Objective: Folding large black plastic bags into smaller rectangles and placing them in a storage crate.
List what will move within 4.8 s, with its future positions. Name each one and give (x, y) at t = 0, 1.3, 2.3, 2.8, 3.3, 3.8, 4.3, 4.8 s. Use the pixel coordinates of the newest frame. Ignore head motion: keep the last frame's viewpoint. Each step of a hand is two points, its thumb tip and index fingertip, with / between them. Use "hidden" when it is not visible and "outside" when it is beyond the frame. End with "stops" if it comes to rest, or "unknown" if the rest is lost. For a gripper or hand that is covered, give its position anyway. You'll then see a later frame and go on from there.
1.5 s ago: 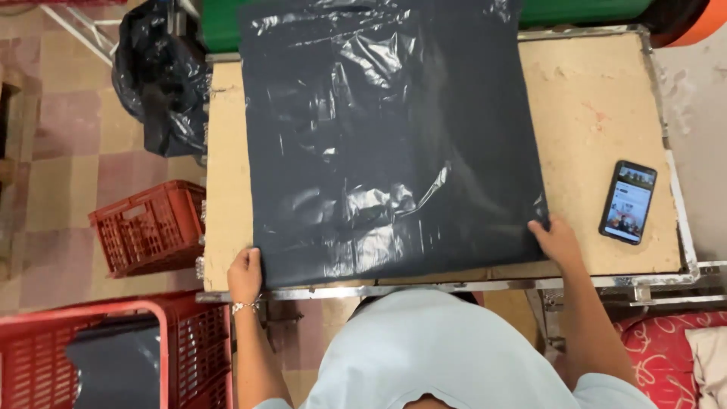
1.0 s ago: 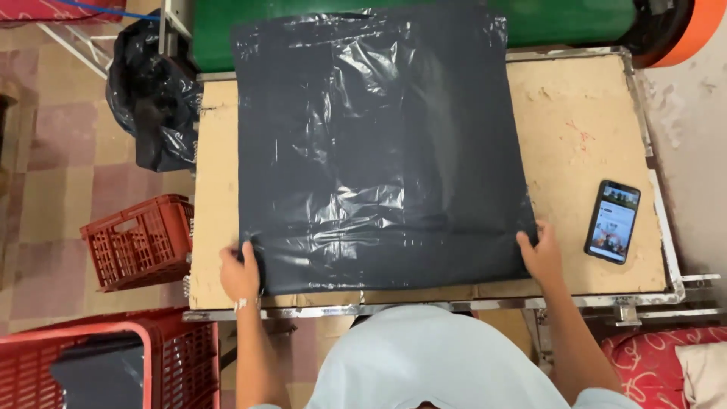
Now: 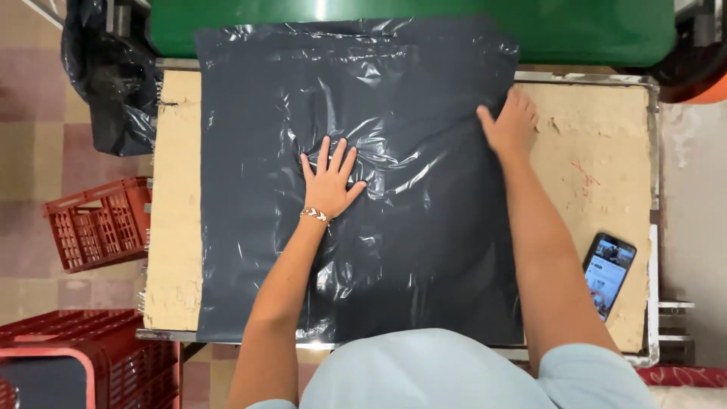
large black plastic bag: (358, 182) (363, 219) (370, 234) (357, 255) (365, 253) (369, 247) (372, 244) (377, 242)
left hand: (365, 182)/(354, 149) (259, 159)/(246, 135) (244, 149)/(237, 137) (184, 231)/(190, 227) (308, 289)/(300, 272) (276, 287)/(244, 264) (337, 236)/(315, 195) (290, 305)/(287, 276)
right hand: (481, 107)/(515, 88) (510, 162)/(502, 163) (471, 145)/(476, 136) (536, 229)/(528, 227) (416, 291)/(417, 269) (450, 264)/(478, 238) (399, 223)/(421, 190) (358, 291)/(367, 251)

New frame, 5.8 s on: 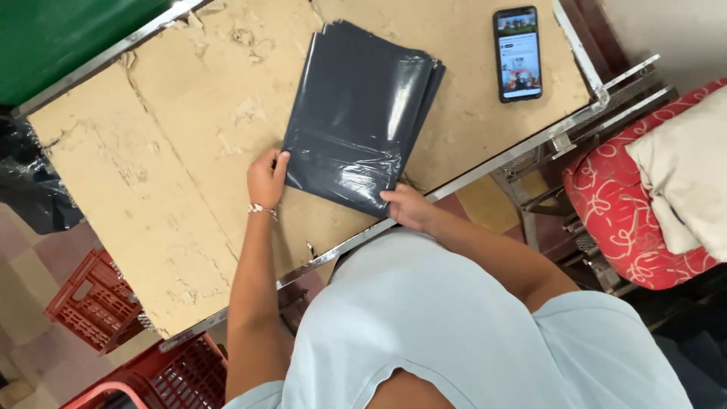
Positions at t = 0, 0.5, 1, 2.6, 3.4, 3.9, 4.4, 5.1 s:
large black plastic bag: (361, 116) (367, 120) (357, 123) outside outside outside outside outside
left hand: (286, 153)/(284, 166) (291, 141)/(284, 152) (332, 70)/(310, 55) unknown
right hand: (377, 190)/(369, 186) (391, 206)/(381, 208) (425, 170)/(414, 162) outside outside outside outside (267, 280)/(256, 280)

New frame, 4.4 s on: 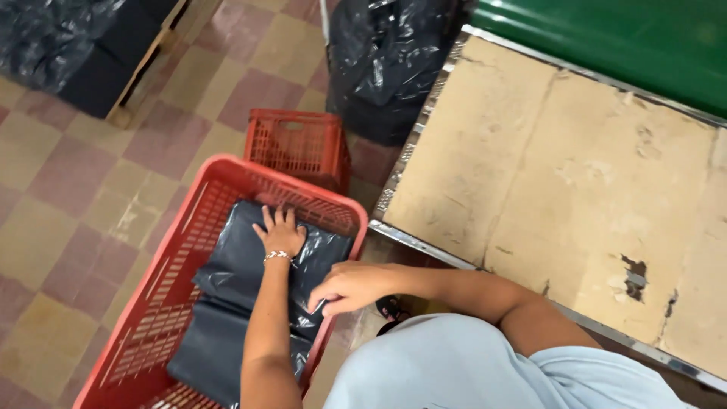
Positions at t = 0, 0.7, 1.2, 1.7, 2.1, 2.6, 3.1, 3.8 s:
large black plastic bag: (273, 267) (233, 251) stops
left hand: (301, 228)/(291, 209) (353, 214)/(352, 201) (568, 218)/(567, 214) (569, 220)/(567, 223) (567, 221)/(565, 224) (569, 208)/(567, 208) (612, 128)/(606, 135) (604, 136)/(591, 134)
right hand: (324, 315)/(308, 312) (551, 275)/(537, 266) (659, 265)/(660, 252) (663, 274)/(669, 261) (670, 268)/(673, 263) (666, 266)/(671, 260) (658, 264)/(662, 259) (685, 260)/(696, 252)

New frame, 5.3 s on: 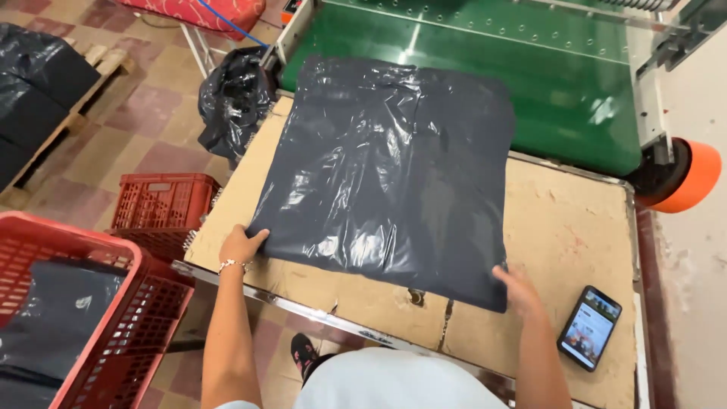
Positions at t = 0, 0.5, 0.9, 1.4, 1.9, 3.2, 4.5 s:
large black plastic bag: (389, 176) (379, 166) (378, 167) (383, 173) (390, 143) (376, 172) (378, 173)
left hand: (268, 228)/(247, 229) (256, 217)/(249, 222) (237, 243)/(238, 246) (306, 258)/(297, 240) (363, 198)/(364, 169) (347, 167)/(341, 156) (307, 130)/(306, 125)
right hand: (492, 260)/(500, 258) (497, 263)/(508, 257) (514, 291)/(520, 276) (453, 295)/(457, 275) (394, 222)/(405, 195) (509, 203)/(509, 196) (498, 174)/(504, 171)

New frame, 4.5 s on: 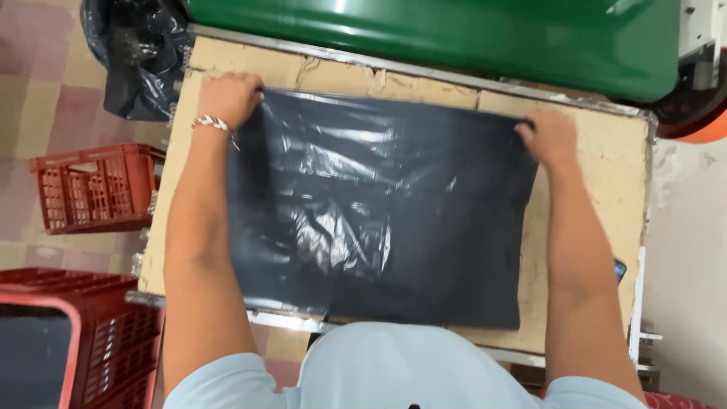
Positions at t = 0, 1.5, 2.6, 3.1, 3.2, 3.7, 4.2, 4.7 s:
large black plastic bag: (381, 210) (397, 176) (396, 176) (394, 228) (393, 228) (390, 235) (390, 230) (386, 227)
left hand: (261, 96)/(258, 89) (303, 68)/(292, 56) (230, 89)/(229, 86) (238, 264)/(242, 262) (240, 268)/(244, 267) (355, 258)/(346, 225) (388, 221)/(385, 185) (300, 285)/(305, 249)
right hand: (517, 127)/(524, 122) (501, 100)/(508, 84) (561, 121)/(570, 116) (524, 270)/(517, 280) (516, 274)/(513, 280) (386, 269)/(399, 233) (380, 215)/(398, 181) (385, 268)/(405, 229)

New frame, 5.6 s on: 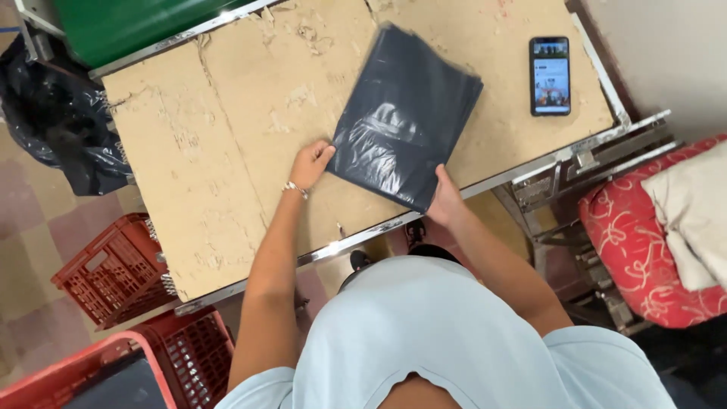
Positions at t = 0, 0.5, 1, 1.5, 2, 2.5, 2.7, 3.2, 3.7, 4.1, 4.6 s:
large black plastic bag: (406, 117) (408, 124) (407, 137) (79, 390) outside outside outside outside outside stops
left hand: (334, 147)/(332, 156) (354, 115)/(335, 118) (374, 144)/(367, 128) outside outside outside outside outside (203, 343)/(187, 338) (370, 235)/(364, 225) (341, 225)/(335, 217)
right hand: (434, 164)/(412, 167) (436, 196)/(429, 191) (445, 131)/(439, 110) (189, 290)/(162, 274) outside outside outside (205, 334)/(204, 338) (351, 187)/(347, 189) (414, 125)/(415, 104) (410, 126)/(415, 105)

